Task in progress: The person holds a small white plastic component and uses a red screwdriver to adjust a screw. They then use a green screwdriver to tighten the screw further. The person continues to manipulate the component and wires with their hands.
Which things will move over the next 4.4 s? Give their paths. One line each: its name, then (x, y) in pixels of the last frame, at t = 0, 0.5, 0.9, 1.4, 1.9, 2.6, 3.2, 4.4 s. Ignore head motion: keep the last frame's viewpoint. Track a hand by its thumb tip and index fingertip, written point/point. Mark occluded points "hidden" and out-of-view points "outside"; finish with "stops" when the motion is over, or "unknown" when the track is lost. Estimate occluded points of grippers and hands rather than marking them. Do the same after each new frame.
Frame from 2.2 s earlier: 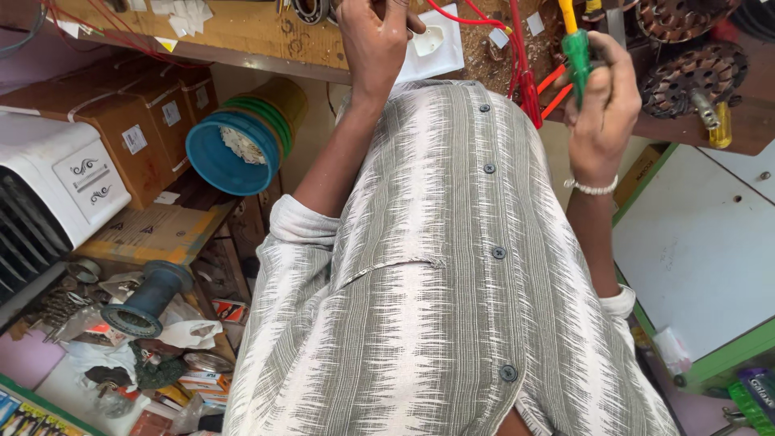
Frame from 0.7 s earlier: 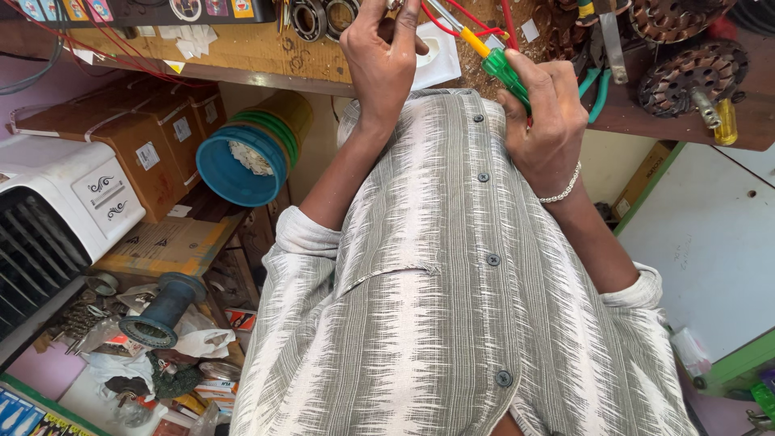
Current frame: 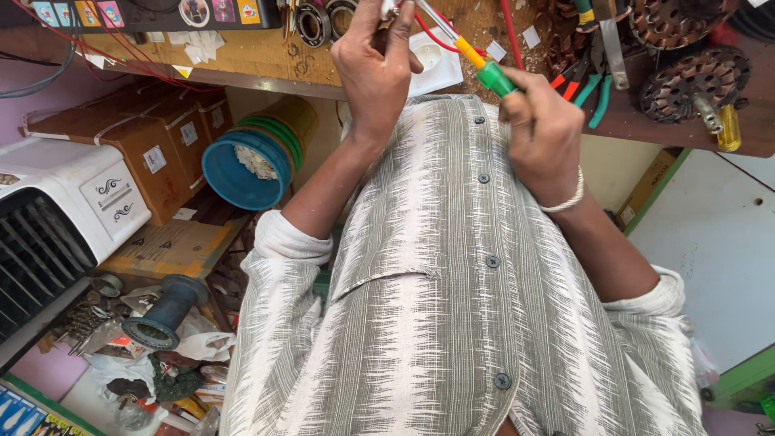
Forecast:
green-handled screwdriver: (484, 69) (504, 83) (504, 95) (504, 109) (503, 112) (534, 105) (482, 98) (493, 115)
small white plastic component: (390, 8) (411, 12) (424, 18) (439, 23) (453, 31) (419, 18) (401, 27) (416, 39)
red wire: (441, 40) (455, 48) (475, 41) (490, 44) (498, 55) (471, 56) (447, 65) (462, 73)
left hand: (411, 9)/outside (434, 14)/outside (438, 26)/outside (448, 31)/outside (456, 41)/outside (436, 25)/(431, 6) (416, 35)/outside (417, 43)/(431, 20)
right hand: (512, 86)/(511, 68) (532, 88)/(505, 84) (524, 103)/(521, 82) (510, 105)/(494, 101) (507, 120)/(501, 100) (540, 98)/(522, 68) (473, 114)/(481, 69) (510, 116)/(481, 101)

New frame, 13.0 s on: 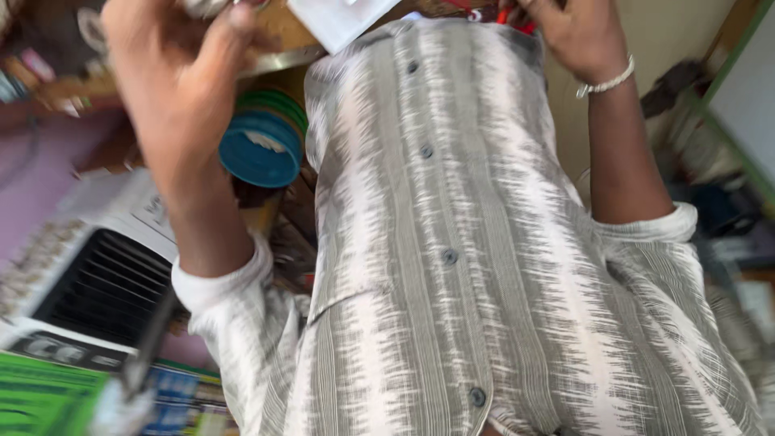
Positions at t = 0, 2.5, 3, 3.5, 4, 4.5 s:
left hand: (237, 17)/(238, 4) outside outside outside outside outside

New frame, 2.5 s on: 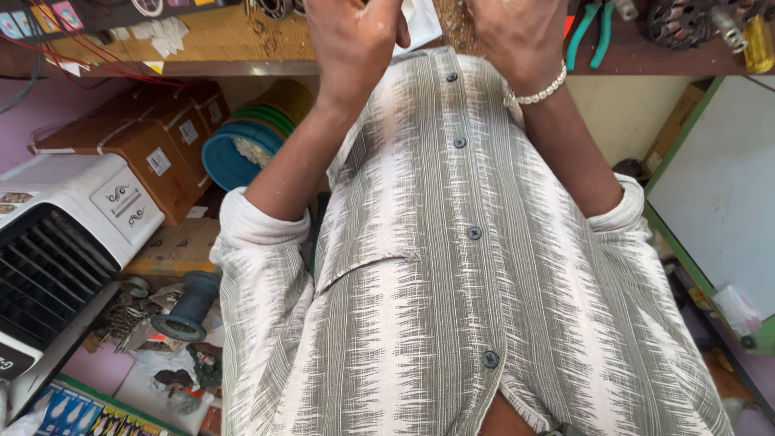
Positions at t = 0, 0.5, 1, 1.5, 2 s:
left hand: outside/(400, 22) outside/(391, 13) outside outside/(403, 13) outside/(406, 5)

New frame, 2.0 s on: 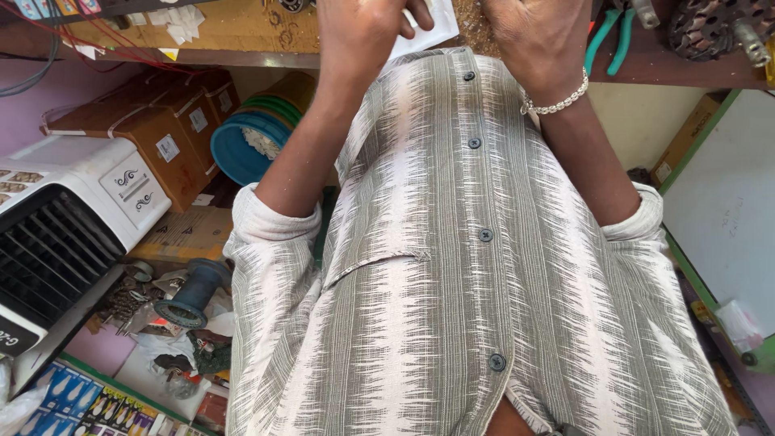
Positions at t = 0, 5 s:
left hand: outside/(425, 2) outside/(445, 14)

